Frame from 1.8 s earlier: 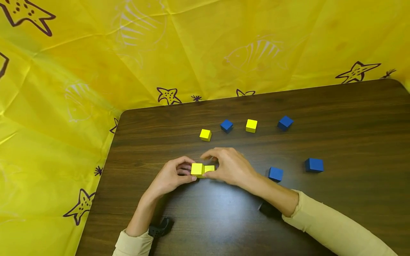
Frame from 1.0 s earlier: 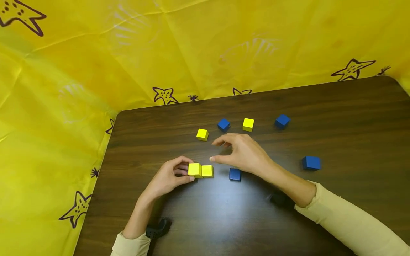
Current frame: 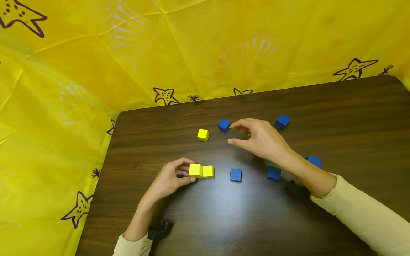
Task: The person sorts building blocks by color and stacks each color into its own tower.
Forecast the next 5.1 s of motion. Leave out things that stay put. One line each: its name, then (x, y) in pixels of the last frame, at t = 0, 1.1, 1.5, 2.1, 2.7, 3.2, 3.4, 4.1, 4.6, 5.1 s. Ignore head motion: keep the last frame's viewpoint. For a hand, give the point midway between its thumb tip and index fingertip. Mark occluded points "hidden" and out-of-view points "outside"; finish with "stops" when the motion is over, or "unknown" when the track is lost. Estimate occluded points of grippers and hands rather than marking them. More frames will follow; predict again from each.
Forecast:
yellow cube block: (249, 125) (249, 125) (249, 125) (249, 125) (248, 125) (248, 125) (248, 125) (248, 122) (244, 125) (240, 131)
right hand: (228, 136) (249, 120) (251, 120) (249, 121) (247, 125) (248, 125) (248, 124) (248, 121) (246, 124) (240, 131)

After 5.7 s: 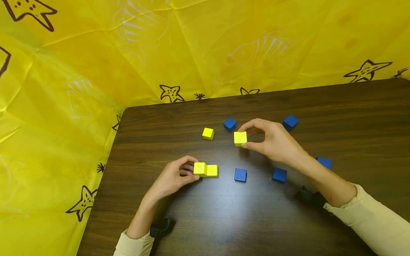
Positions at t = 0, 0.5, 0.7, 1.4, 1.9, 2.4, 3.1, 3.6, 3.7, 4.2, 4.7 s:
yellow cube block: (240, 139) (231, 150) (228, 152) (217, 161) (213, 166) (210, 168) stops
right hand: (240, 140) (231, 151) (228, 154) (216, 163) (211, 168) (208, 170) (209, 171) (208, 170) (208, 169) (209, 157) (213, 142)

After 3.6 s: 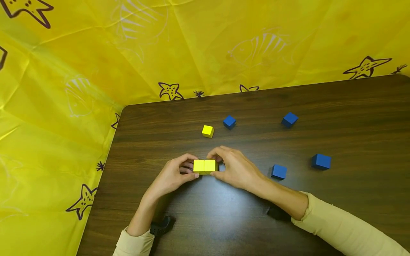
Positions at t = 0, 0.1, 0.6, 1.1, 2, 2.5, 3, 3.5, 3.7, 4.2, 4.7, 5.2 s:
right hand: (208, 168) (208, 166) (209, 155) (213, 140) (210, 124) (208, 125) (204, 127) stops

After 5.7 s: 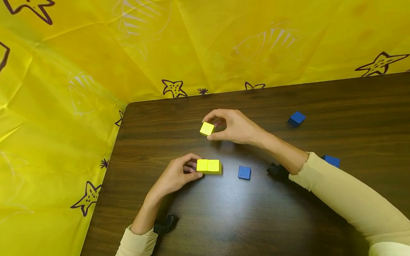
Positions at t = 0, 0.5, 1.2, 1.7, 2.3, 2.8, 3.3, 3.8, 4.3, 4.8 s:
yellow cube block: (207, 129) (207, 137) (208, 150) (206, 158) (205, 162) stops
left hand: (200, 170) (199, 170) (200, 170) (200, 169) (200, 169) (200, 170) (200, 169) (200, 169) (201, 161) (210, 158)
right hand: (203, 131) (203, 138) (205, 150) (203, 159) (201, 164) (202, 165) (201, 166) (208, 159) (220, 153) (232, 150)

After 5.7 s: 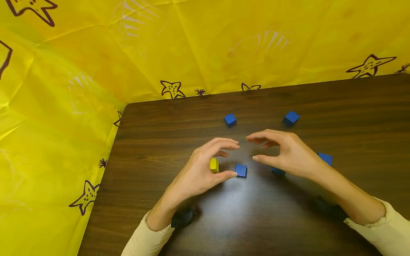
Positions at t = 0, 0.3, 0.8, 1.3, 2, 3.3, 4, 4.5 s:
blue cube block: (241, 171) (241, 171) (241, 171) (241, 171) (244, 173) (258, 167) (266, 160) (266, 161)
left hand: (236, 163) (239, 165) (245, 169) (243, 172) (243, 173) (256, 168) (263, 162) (263, 163)
right hand: (249, 150) (252, 155) (251, 159) (253, 164) (251, 171) (261, 169) (269, 163) (269, 164)

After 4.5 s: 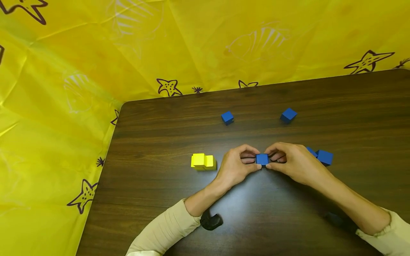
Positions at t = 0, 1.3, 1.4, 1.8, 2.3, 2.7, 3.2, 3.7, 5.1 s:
blue cube block: (325, 157) (325, 157) (325, 157) (325, 157) (325, 157) (325, 157) (325, 157) (324, 159) (328, 148)
right hand: (266, 162) (269, 155) (272, 153) (281, 150) (305, 147) (319, 149) (324, 153) (324, 156) (328, 149)

